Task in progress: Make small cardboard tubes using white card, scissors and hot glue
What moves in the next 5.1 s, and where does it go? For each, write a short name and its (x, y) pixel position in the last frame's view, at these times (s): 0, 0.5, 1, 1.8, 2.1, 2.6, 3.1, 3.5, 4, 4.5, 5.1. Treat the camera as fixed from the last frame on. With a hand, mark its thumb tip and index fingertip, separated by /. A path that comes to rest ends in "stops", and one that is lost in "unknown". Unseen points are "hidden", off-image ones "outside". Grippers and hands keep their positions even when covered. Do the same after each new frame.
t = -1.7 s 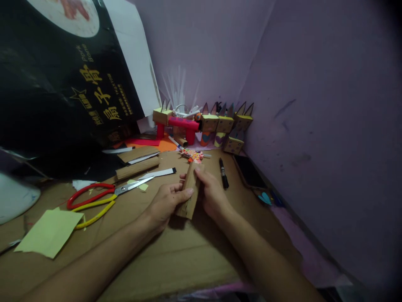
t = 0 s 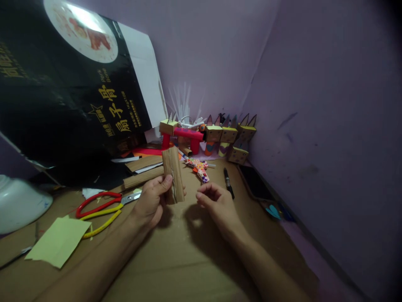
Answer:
brown cardboard tube: (173, 175) (185, 181) (180, 185) (183, 185) (191, 185) (190, 187) (192, 187) (190, 186) (192, 192) (187, 188) (173, 177)
left hand: (179, 177)/(177, 181) (193, 186)/(188, 180) (192, 187)/(185, 183) (172, 175)/(161, 174) (178, 183)/(176, 184) (183, 190)/(182, 187) (183, 190)/(182, 189) (182, 192)/(180, 197) (189, 198)/(187, 199) (184, 190)/(182, 192) unknown
right hand: (194, 194)/(198, 194) (180, 207)/(190, 189) (182, 208)/(189, 200) (203, 183)/(204, 179) (213, 178)/(217, 182) (204, 188)/(206, 195) (211, 183)/(204, 183) (203, 191)/(201, 187) (198, 195)/(198, 190) (202, 188)/(200, 186) (232, 168)/(225, 172)

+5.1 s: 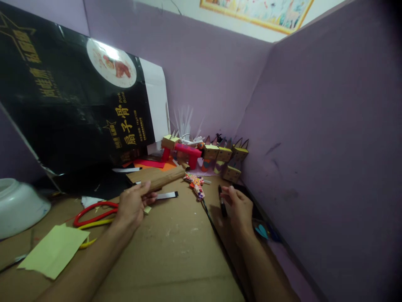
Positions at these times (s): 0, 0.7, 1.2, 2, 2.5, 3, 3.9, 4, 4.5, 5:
brown cardboard tube: (174, 192) (162, 181) (165, 181) (167, 182) (168, 182) (169, 184) (169, 184) (169, 185) (167, 181) (167, 181)
floral hot glue gun: (197, 185) (197, 185) (195, 183) (209, 192) (202, 198) (200, 200) (199, 200) (201, 200) (211, 192) (210, 193)
right hand: (227, 187)/(221, 190) (212, 192)/(211, 193) (194, 189)/(195, 190) (203, 208)/(203, 202) (199, 212)/(195, 207) (196, 216)/(194, 213) (196, 217)/(195, 215) (198, 216)/(196, 214) (205, 208)/(205, 204) (205, 207)/(204, 205)

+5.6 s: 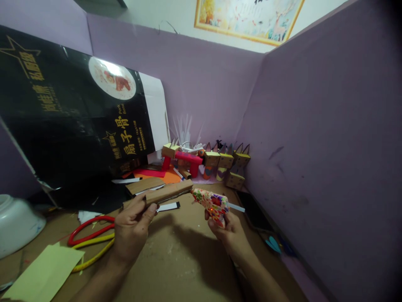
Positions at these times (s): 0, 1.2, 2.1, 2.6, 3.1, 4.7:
brown cardboard tube: (168, 192) (171, 196) (171, 200) (170, 209) (181, 213) (177, 213)
floral hot glue gun: (212, 204) (206, 211) (205, 212) (199, 190) (198, 194) (198, 194)
left hand: (155, 205)/(158, 212) (158, 207)/(160, 217) (159, 205)/(159, 216) (159, 208)/(159, 212) (168, 214)/(168, 214) unknown
right hand: (208, 221)/(208, 219) (205, 231)/(206, 228) (207, 231)/(201, 217) (201, 192)/(202, 195) (189, 228)/(196, 196) (200, 216)/(194, 209)

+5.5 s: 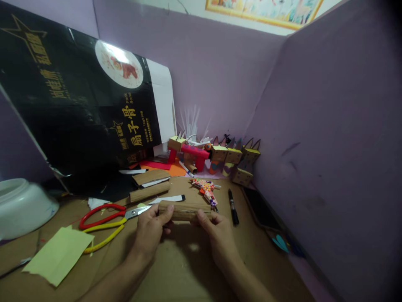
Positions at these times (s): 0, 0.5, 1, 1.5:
brown cardboard tube: (187, 213) (181, 201) (208, 212) (197, 222)
left hand: (176, 204)/(174, 209) (171, 198)/(169, 200) (181, 212)/(174, 205) (194, 231)/(196, 212)
right hand: (198, 210)/(194, 218) (216, 199)/(207, 197) (196, 220)/(204, 204) (190, 233)/(192, 217)

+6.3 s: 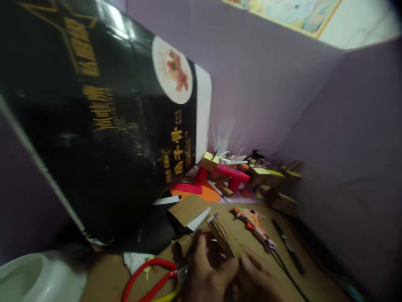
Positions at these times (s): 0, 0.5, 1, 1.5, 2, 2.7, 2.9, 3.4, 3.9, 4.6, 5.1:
brown cardboard tube: (226, 240) (264, 271) (290, 278) (301, 300) (295, 292) (291, 286) (294, 289) (288, 280) (259, 259) outside outside
left hand: (236, 257)/(225, 235) (244, 250)/(226, 240) (301, 298)/(264, 252) outside/(280, 275) outside/(268, 257) outside/(268, 265) outside/(266, 265) (288, 296)/(256, 258) (260, 279)/(241, 244) outside/(274, 277) outside
right hand: (242, 257)/(225, 255) (292, 287)/(264, 261) (302, 260)/(289, 265) outside/(302, 288) outside/(310, 285) (299, 291)/(281, 258) (304, 297)/(289, 264) (310, 295)/(294, 259) outside/(340, 286) outside outside

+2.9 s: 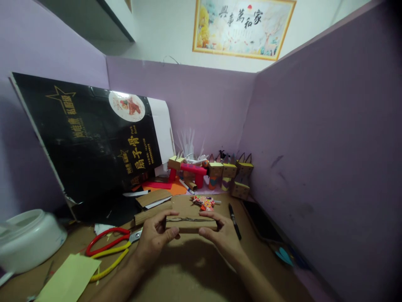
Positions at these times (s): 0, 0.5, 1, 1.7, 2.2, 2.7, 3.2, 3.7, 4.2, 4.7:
brown cardboard tube: (191, 225) (192, 223) (179, 214) (214, 259) outside outside outside outside (189, 266) (203, 228)
left hand: (182, 226)/(179, 214) (182, 226)/(178, 215) (172, 222)/(170, 207) (174, 230)/(178, 218) outside outside outside (190, 263)/(190, 276) (200, 252)/(196, 251) (211, 233)/(204, 240)
right hand: (198, 230)/(200, 216) (200, 227)/(204, 212) (208, 231)/(210, 214) (215, 228)/(213, 238) outside (197, 300)/outside outside (196, 276)/(197, 288) (199, 232)/(199, 226) (211, 207)/(214, 214)

